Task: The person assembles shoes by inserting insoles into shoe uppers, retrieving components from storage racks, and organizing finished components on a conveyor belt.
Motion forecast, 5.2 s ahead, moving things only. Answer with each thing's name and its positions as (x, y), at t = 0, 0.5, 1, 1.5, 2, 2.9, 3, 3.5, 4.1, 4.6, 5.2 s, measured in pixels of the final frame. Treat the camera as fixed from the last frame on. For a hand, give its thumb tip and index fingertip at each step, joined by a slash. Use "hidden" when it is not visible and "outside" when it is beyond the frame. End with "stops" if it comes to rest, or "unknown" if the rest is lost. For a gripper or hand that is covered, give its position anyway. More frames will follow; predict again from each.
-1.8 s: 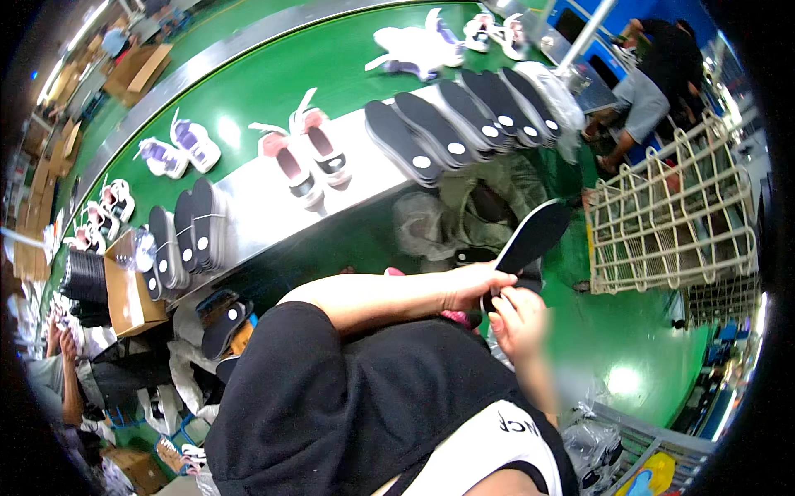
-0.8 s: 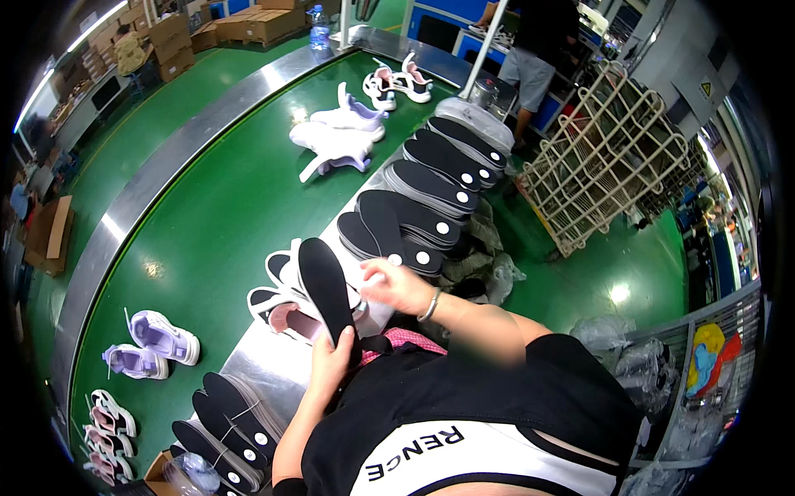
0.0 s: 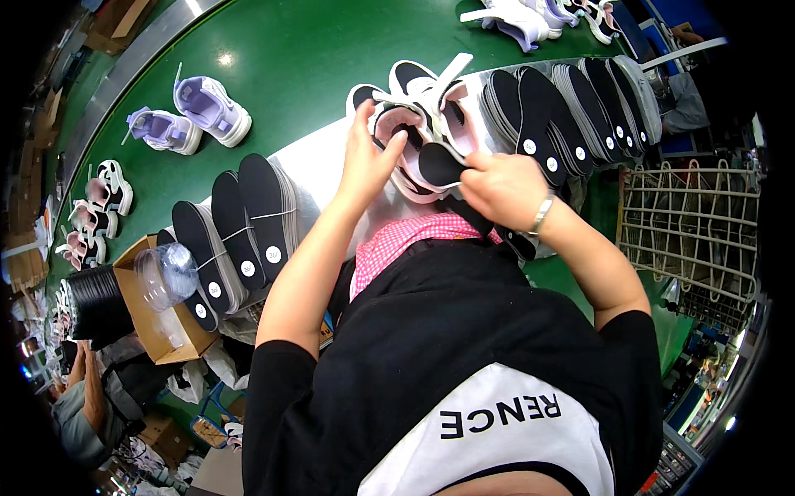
black and white sneaker with pink lining: (397, 144) (397, 143) (389, 138) (395, 137) (399, 142) (396, 133) (393, 134) (395, 133) (409, 129) (371, 109) (371, 109)
black insole: (450, 169) (418, 148) (406, 134) (411, 130) (413, 139) hidden hidden hidden (424, 132) (388, 116) (388, 116)
black insole: (534, 113) (534, 113) (534, 113) (534, 113) (534, 113) (534, 113) (534, 113) (534, 113) (534, 113) (536, 113) (524, 159)
left hand: (397, 133)/(378, 111) (395, 117)/(387, 120) (394, 146)/(387, 118) (397, 144)/(392, 120) (389, 146)/(398, 120) (400, 146)/(399, 125) (400, 146)/(397, 124) (401, 146)/(398, 124) (400, 149)/(417, 123) (444, 121)/(437, 80) (455, 96)/(451, 95)
right hand: (471, 189)/(480, 190) (432, 186)/(444, 169) (412, 172)/(413, 166) (420, 170)/(407, 158) (444, 190)/(439, 173) (408, 160)/(407, 147) (414, 158)/(408, 148) (416, 155)/(411, 146) (449, 189)/(441, 178) (523, 115)/(551, 115) (520, 148)/(523, 160)

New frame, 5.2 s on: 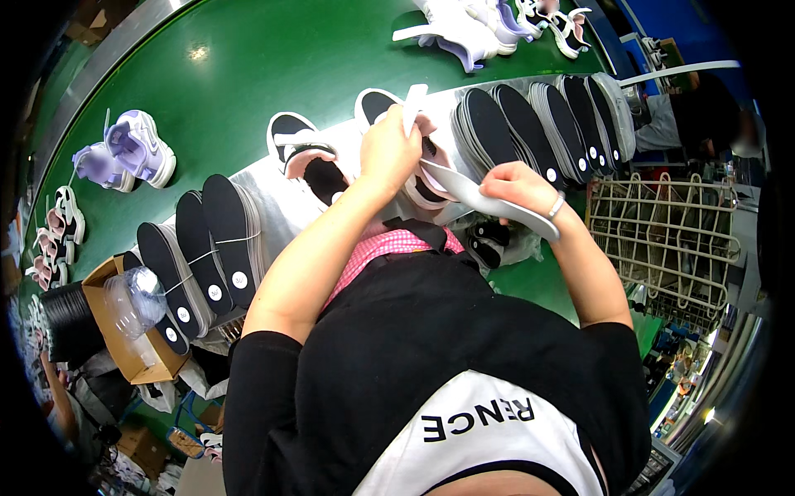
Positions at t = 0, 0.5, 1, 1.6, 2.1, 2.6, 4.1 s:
black and white sneaker with pink lining: (308, 159) (308, 159) (308, 159) (308, 159) (308, 159) (308, 159) (319, 137)
black insole: (324, 180) (324, 180) (324, 180) (324, 180) (324, 180) (324, 180) (330, 163)
black insole: (487, 201) (448, 170) (430, 151) (428, 145) (433, 157) stops
left hand: (415, 125)/(412, 122) (415, 133)/(403, 130) (410, 132)/(403, 130) (413, 132)/(402, 126) (411, 133)/(403, 129) (399, 146)/(394, 135) (402, 155)/(377, 119)
right hand: (483, 188)/(486, 198) (462, 210)/(477, 183) (429, 177)/(437, 173) (422, 174)/(425, 164) (442, 192)/(431, 178) (444, 195)/(437, 172) (451, 208)/(444, 198)

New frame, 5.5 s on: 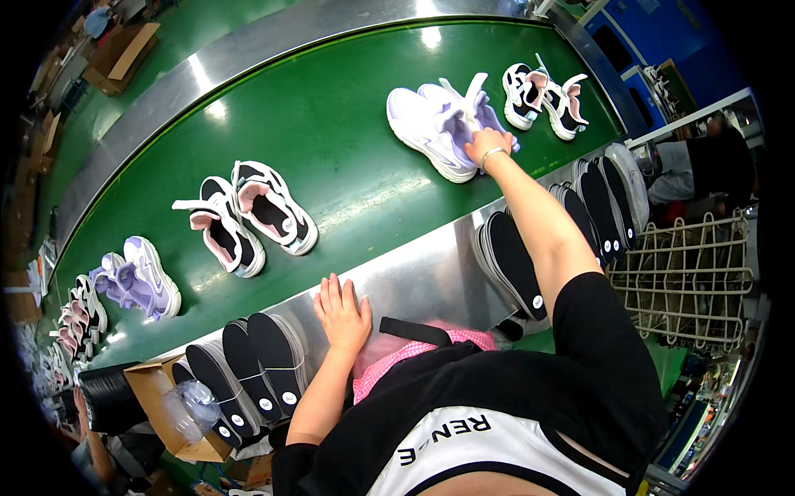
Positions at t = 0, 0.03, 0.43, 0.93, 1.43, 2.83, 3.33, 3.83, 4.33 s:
white and purple sneaker: (430, 134) (428, 138) (376, 251) (388, 301) (488, 347) hidden hidden hidden (426, 389)
white and purple sneaker: (472, 119) (469, 120) (426, 201) (453, 304) hidden hidden hidden hidden (431, 292)
white insole: hidden hidden hidden hidden hidden outside outside outside (546, 427)
white insole: hidden hidden hidden hidden hidden outside outside outside (542, 428)
left hand: (364, 301)/(347, 283) (364, 301)/(347, 283) (389, 276)/(350, 250) (368, 323)/(359, 302) (452, 332)/(454, 311) (535, 406)/(540, 405) (532, 434)/(540, 423) (543, 485)/(547, 478) (529, 450)/(531, 439)
right hand: (468, 146)/(475, 142) (468, 146)/(473, 145) (430, 232)/(441, 226) (459, 332)/(462, 326) (529, 407)/(527, 405) outside outside outside (535, 459)/(547, 445)

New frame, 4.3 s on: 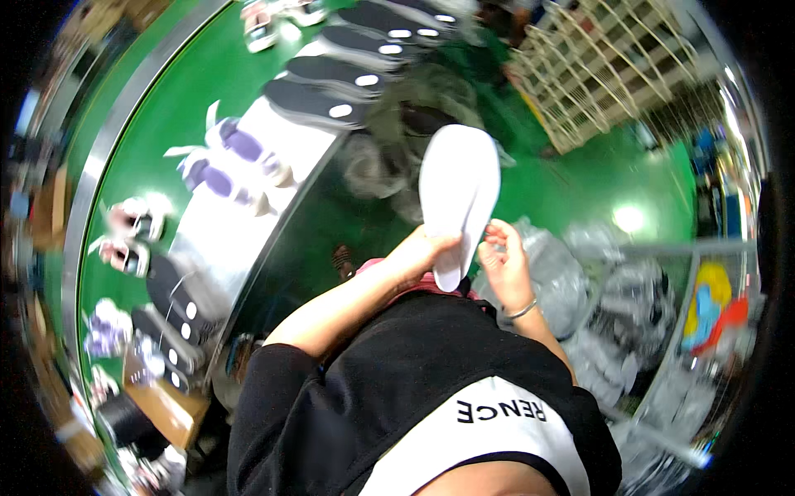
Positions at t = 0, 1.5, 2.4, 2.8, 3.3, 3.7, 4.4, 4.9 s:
white and purple sneaker: (221, 181) (213, 186) (214, 186) (226, 185) (227, 173) (225, 174) (225, 179) (244, 173)
white insole: (458, 198) (235, 187) (242, 181) hidden hidden hidden hidden hidden
white insole: (465, 208) (255, 100) stops
left hand: (458, 236)/(462, 229) (203, 166)/(203, 174) (227, 185)/(209, 178) (240, 178)/(220, 172) (236, 165)/(223, 157) (236, 163)/(224, 155) (214, 154)/(220, 156) (217, 153)/(235, 157)
right hand: (478, 245)/(491, 224) (242, 184)/(245, 179) (245, 192)/(250, 185) (263, 180)/(258, 185) (267, 162)/(264, 164) (264, 169)/(260, 162) (250, 172)/(241, 164) (231, 155)/(218, 152)

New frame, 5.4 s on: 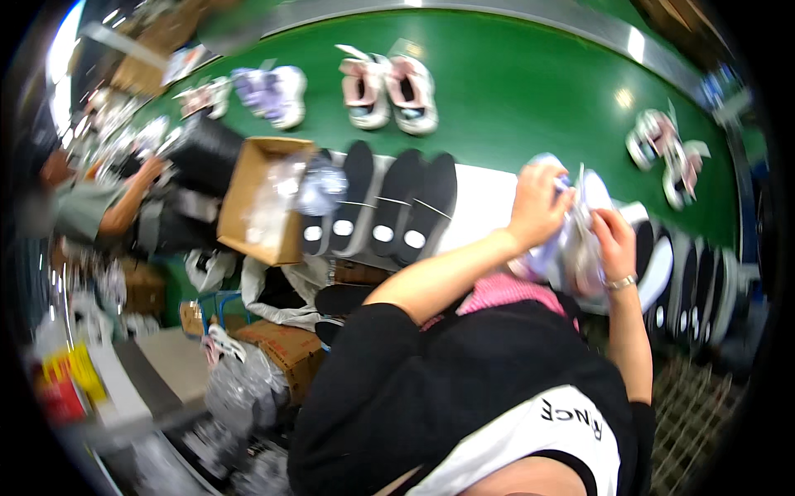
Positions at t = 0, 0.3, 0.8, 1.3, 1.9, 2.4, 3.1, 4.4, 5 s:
white and purple sneaker: (542, 217) (549, 209) (549, 209) (549, 209) (549, 209) (549, 209) (549, 209) (549, 209) (548, 195)
white and purple sneaker: (594, 229) (594, 229) (594, 229) (599, 244) (586, 242) (587, 247) (581, 246) (584, 251) (578, 224)
white insole: (655, 274) (655, 274) (651, 289) (659, 284) (599, 255) (603, 260) hidden (601, 261) hidden
left hand: (570, 195)/(563, 172) (544, 247)/(545, 247) (411, 146)/(394, 120) (615, 225)/(604, 215) (598, 231)/(589, 216) (598, 236)/(590, 223) (593, 233)/(587, 222) (593, 232)/(589, 216) (575, 253)/(552, 201)
right hand: (595, 220)/(590, 212) (568, 267)/(577, 240) (655, 279)/(662, 282) (648, 288)/(665, 293) (594, 276)/(598, 274) (596, 287)/(598, 287) (586, 280)/(584, 275) (590, 309)/(586, 304) (546, 281)/(550, 279)

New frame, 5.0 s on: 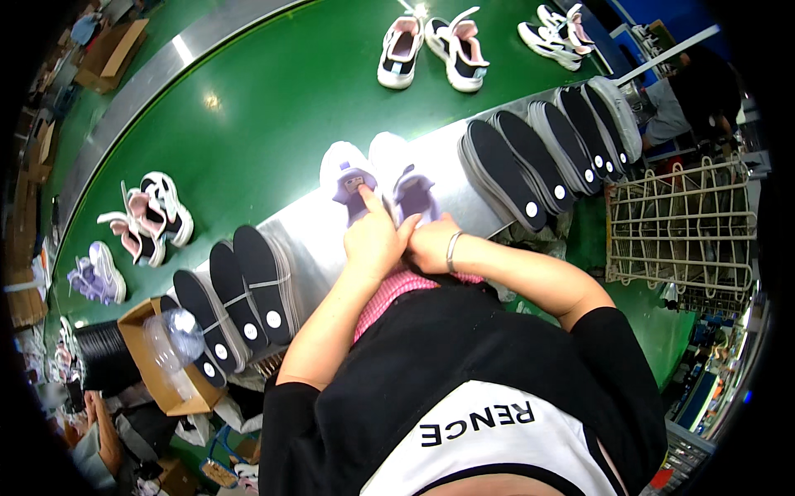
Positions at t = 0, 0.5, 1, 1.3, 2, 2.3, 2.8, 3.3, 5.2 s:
white and purple sneaker: (353, 186) (238, 133) (232, 152) stops
white and purple sneaker: (405, 182) (282, 120) (274, 131) stops
black and white sneaker with pink lining: (400, 52) (400, 52) (403, 50) (420, 63) (387, 220) (413, 255) hidden hidden (520, 366)
black and white sneaker with pink lining: (457, 53) (457, 53) (457, 53) (463, 61) (423, 206) (419, 228) stops
pair of black insoles: hidden hidden hidden hidden hidden hidden (612, 465) (607, 454) (637, 414)
left hand: (417, 218)/(359, 190) (259, 134)/(235, 119) (360, 225)/(343, 205) (361, 221)/(346, 201) (374, 226)/(356, 205) (366, 219)/(333, 198) (532, 324)/(540, 314) (557, 382)/(563, 374) (596, 377)/(584, 387)
right hand: (412, 261)/(417, 252) (407, 126)/(406, 105) (410, 78)/(409, 70) (444, 94)/(444, 85) (406, 277)/(402, 251) (475, 268)/(482, 255) (577, 391)/(574, 390) (592, 443)/(596, 447) (572, 405)/(581, 399)

